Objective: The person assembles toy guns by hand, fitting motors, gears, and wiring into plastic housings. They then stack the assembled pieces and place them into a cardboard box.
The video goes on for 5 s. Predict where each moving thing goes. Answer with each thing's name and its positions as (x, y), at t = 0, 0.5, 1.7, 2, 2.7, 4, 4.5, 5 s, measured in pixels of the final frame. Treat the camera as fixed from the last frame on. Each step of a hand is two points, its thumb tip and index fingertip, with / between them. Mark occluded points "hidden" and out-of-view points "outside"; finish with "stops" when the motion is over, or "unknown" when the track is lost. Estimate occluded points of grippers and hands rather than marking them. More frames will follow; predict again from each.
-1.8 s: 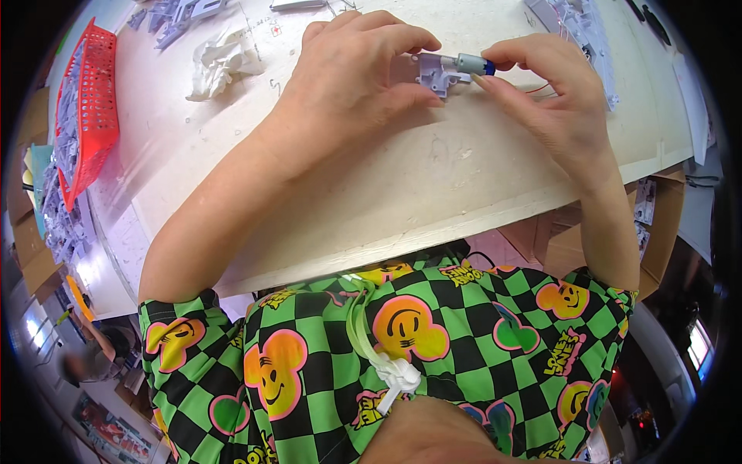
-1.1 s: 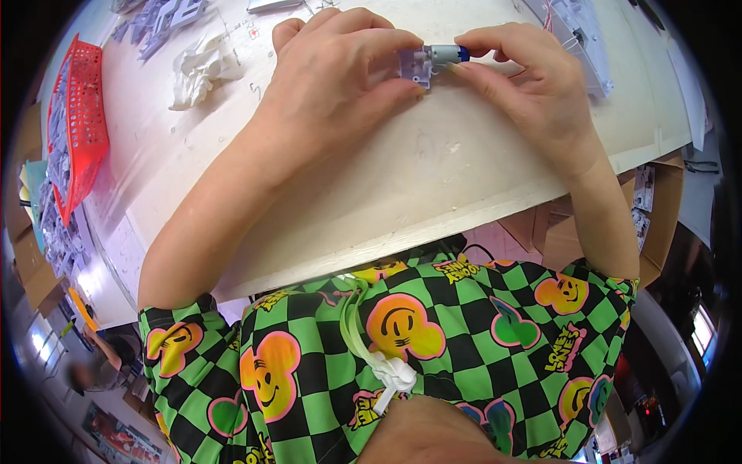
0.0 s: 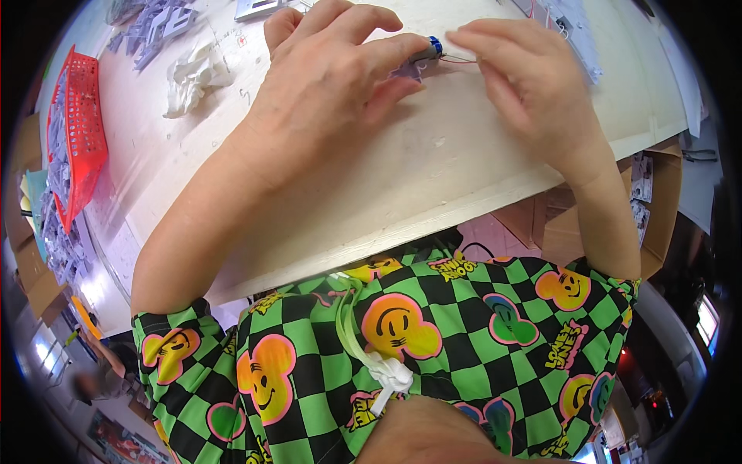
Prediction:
small grey motor with blue cap: (428, 49) (424, 46) (377, 83) (377, 83) (377, 83) (377, 83) (377, 83) (390, 71)
small lavender gearbox housing: (409, 68) (403, 64) (352, 107) (352, 107) (352, 107) hidden (365, 92) (359, 102)
triangular lavender toy gun shell: (568, 23) (568, 23) (504, 13) outside stops
small white plastic gear: hidden hidden hidden (305, 74) hidden (410, 77) (404, 81) (387, 86)
left hand: (389, 80)/(422, 28) (393, 81)/(422, 35) (283, 83)/(281, 27) (236, 105)/(239, 81) (334, 73)/(348, 26) (379, 75)/(420, 56) (375, 104)/(358, 47) (378, 114)/(358, 73)
right hand: (492, 62)/(451, 43) (500, 49)/(488, 31) (547, 32)/(559, 16) (451, 40)/(430, 16) (449, 51)/(429, 29) (427, 89)/(406, 56) (421, 82)/(407, 67) (411, 87)/(393, 68)

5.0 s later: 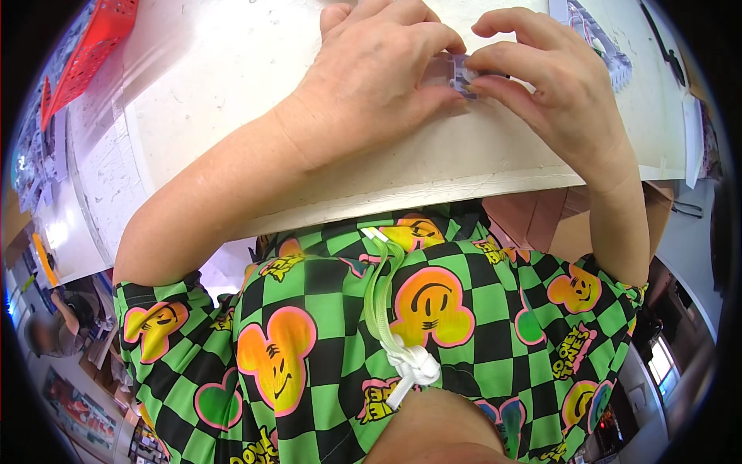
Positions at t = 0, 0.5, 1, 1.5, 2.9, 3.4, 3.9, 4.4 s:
small grey motor with blue cap: (493, 61) (505, 56) (516, 52) (585, 43) (570, 6) stops
small lavender gearbox housing: (460, 75) (476, 78) (490, 56) (574, 46) (554, 6) stops
triangular lavender toy gun shell: (592, 42) (592, 42) (560, 45) (607, 48) (611, 29) stops
crumpled white tissue: outside outside outside outside outside outside (587, 60) outside
left hand: (459, 95)/(450, 51) (471, 93)/(466, 52) (468, 72)/(472, 44) (553, 51)/(545, 27) (204, 48)/(212, 20) (262, 7)/outside (541, 47)/(549, 25) outside
right hand: (497, 81)/(493, 59) (525, 88)/(508, 64) (577, 44)/(593, 25) (615, 48)/(626, 40) (651, 131)/(650, 129) (604, 164)/(610, 163) (641, 146)/(654, 119) (615, 65)/(618, 39)

